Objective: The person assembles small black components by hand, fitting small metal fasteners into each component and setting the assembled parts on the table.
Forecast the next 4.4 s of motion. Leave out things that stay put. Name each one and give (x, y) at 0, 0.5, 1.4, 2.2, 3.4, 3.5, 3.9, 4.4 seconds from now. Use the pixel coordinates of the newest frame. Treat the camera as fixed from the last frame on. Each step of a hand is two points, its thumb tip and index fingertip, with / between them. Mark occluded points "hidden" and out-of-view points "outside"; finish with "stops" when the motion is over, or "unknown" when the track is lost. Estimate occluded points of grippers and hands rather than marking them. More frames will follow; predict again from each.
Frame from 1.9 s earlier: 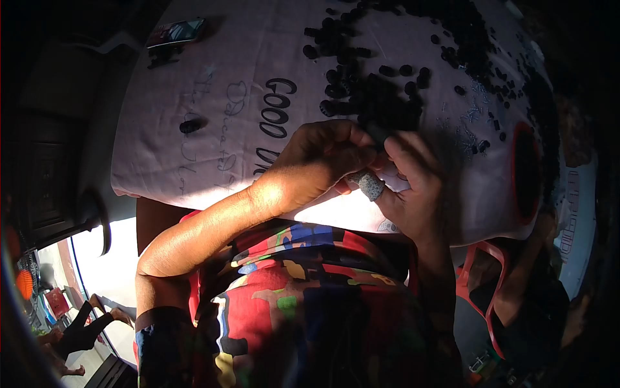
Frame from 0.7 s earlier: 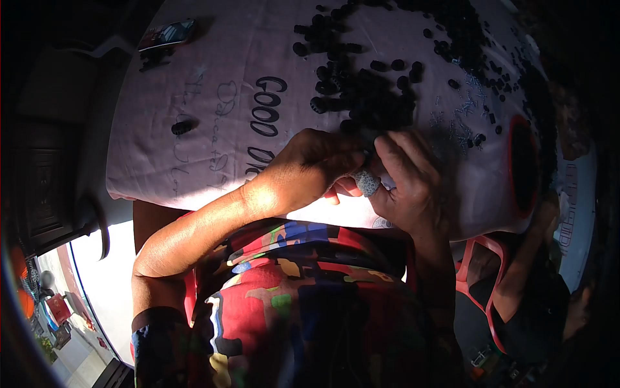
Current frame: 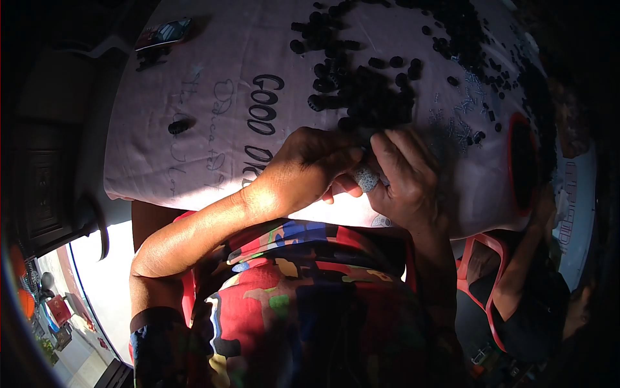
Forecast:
small black oval component: (365, 152) (363, 152) (206, 115) (198, 117) (193, 116) stops
small black oval component: (347, 124) (347, 124) (347, 124) (347, 124) (361, 140) (360, 140) stops
left hand: (356, 152)/(362, 164) (357, 153)/(362, 166) (201, 117)/(199, 107) (195, 121)/(194, 109) (354, 148)/(366, 130) (355, 149)/(365, 131) (353, 138)/(359, 128) (356, 145)/(362, 134)
right hand: (365, 160)/(373, 134) (360, 161)/(370, 139) (386, 153)/(376, 129) (396, 151)/(387, 127) (394, 154)/(393, 130) (393, 153)/(393, 130) (388, 157)/(388, 135) (377, 159)/(384, 145)

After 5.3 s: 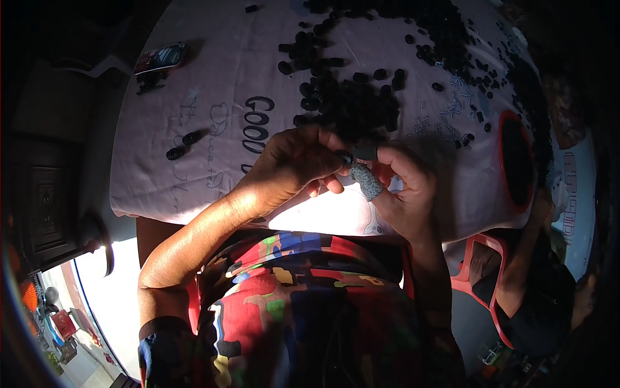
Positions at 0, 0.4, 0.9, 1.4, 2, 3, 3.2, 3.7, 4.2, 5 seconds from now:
left hand: (340, 162)/(342, 152) (345, 169)/(346, 159) (345, 172)/(348, 165) (338, 170)/(340, 166) (339, 166)/(341, 157) (343, 169)/(346, 158) (343, 168)/(347, 160) stops
right hand: (358, 174)/(366, 159) (362, 175)/(364, 159) (362, 177)/(362, 160) (382, 160)/(382, 138) (376, 171)/(371, 146) (370, 171)/(364, 156) (368, 176)/(365, 155) (367, 175)/(363, 156) (369, 177)/(365, 161) (367, 180)/(365, 165)

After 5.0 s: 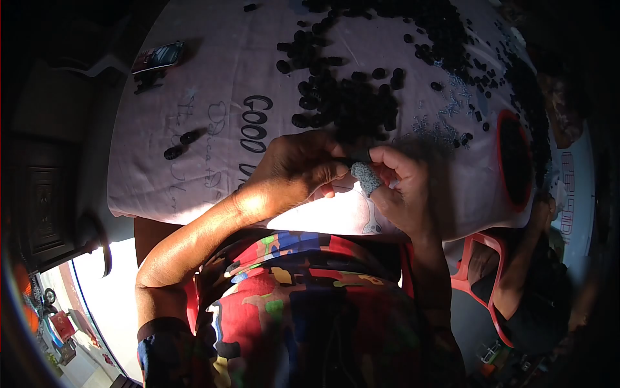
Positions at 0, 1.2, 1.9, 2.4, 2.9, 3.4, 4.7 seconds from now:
small black oval component: (344, 163) (347, 164) (344, 166) (344, 167) (343, 165) (346, 160) (351, 152)
right hand: (366, 179)/(364, 164) (368, 180)/(363, 165) (365, 179)/(363, 166) (361, 181)/(364, 170) (360, 179)/(360, 160) (366, 174)/(365, 157) (349, 178)/(361, 152)

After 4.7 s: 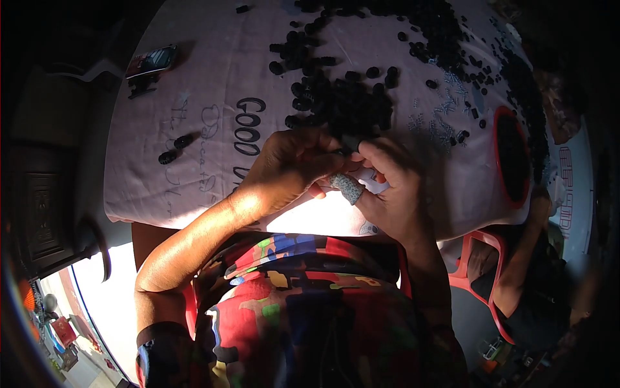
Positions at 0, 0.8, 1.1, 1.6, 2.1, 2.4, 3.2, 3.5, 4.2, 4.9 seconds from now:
small black oval component: (345, 153) (349, 153) (351, 153) (347, 154) (346, 153) (347, 153) (235, 115) (197, 123) (188, 126) (179, 129)
left hand: (341, 162)/(342, 158) (344, 156)/(348, 157) (341, 155)/(348, 159) (335, 158)/(345, 166) (335, 157)/(346, 171) (337, 155)/(346, 172) (230, 123)/(226, 115) (190, 133)/(189, 117) (198, 116)/(193, 106) (309, 166)/(316, 124)
right hand: (344, 179)/(356, 153) (340, 171)/(351, 140) (347, 169)/(359, 137) (351, 165)/(356, 140) (359, 166)/(356, 139) (359, 167)/(354, 141) (354, 163)/(348, 143) (378, 160)/(364, 129) (391, 163)/(379, 135) (416, 155)/(412, 130)

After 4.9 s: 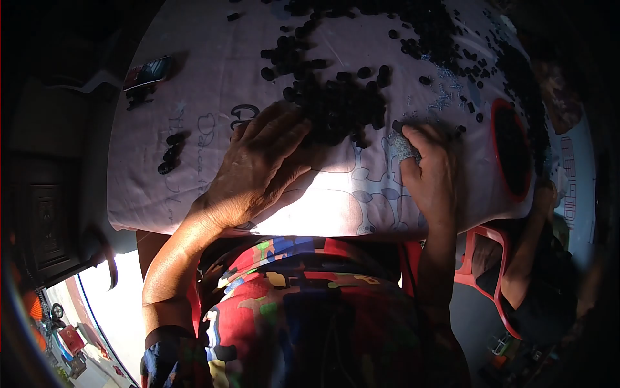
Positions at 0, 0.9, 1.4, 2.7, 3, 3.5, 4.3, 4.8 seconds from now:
small black oval component: hidden (309, 147) (316, 167) (337, 173) (337, 171) (336, 169) (325, 160) (324, 159)
left hand: (303, 169)/(308, 127) (306, 159)/(312, 138) (322, 179)/(320, 158) (332, 173)/(344, 166) (330, 173)/(344, 164) (330, 171)/(343, 163) (321, 164)/(333, 156) (322, 163)/(335, 155)
right hand: (410, 153)/(406, 127) (392, 163)/(385, 140) (389, 171)/(383, 142) (359, 181)/(356, 162) (352, 183)/(353, 167) (355, 184)/(357, 167) (373, 156)/(373, 134) (370, 166)/(365, 143)

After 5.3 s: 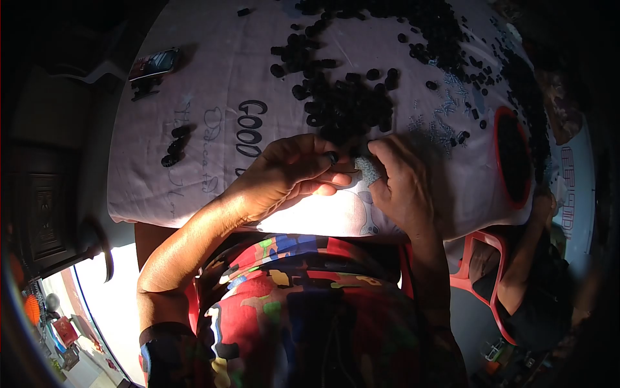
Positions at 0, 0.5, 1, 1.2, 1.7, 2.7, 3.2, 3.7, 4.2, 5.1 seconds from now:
small black oval component: (330, 157) (332, 158) (333, 160) (333, 160) (336, 160) (342, 164) (342, 163) (343, 165) (342, 168) (342, 170)
left hand: (329, 161)/(342, 151) (330, 161)/(341, 156) (333, 164)/(344, 158) (333, 164)/(344, 158) (335, 170)/(344, 157) (339, 172)/(343, 161) (337, 170)/(342, 159) (337, 170)/(344, 162) (339, 173)/(343, 165) (341, 176)/(345, 169)
right hand: (380, 171)/(371, 147) (370, 176)/(366, 150) (363, 170)/(359, 153) (361, 172)/(361, 153) (366, 175)/(366, 157) (362, 176)/(362, 160) (364, 176)/(363, 166) (368, 178)/(362, 167) (366, 185)/(363, 168) (363, 185)/(366, 168)

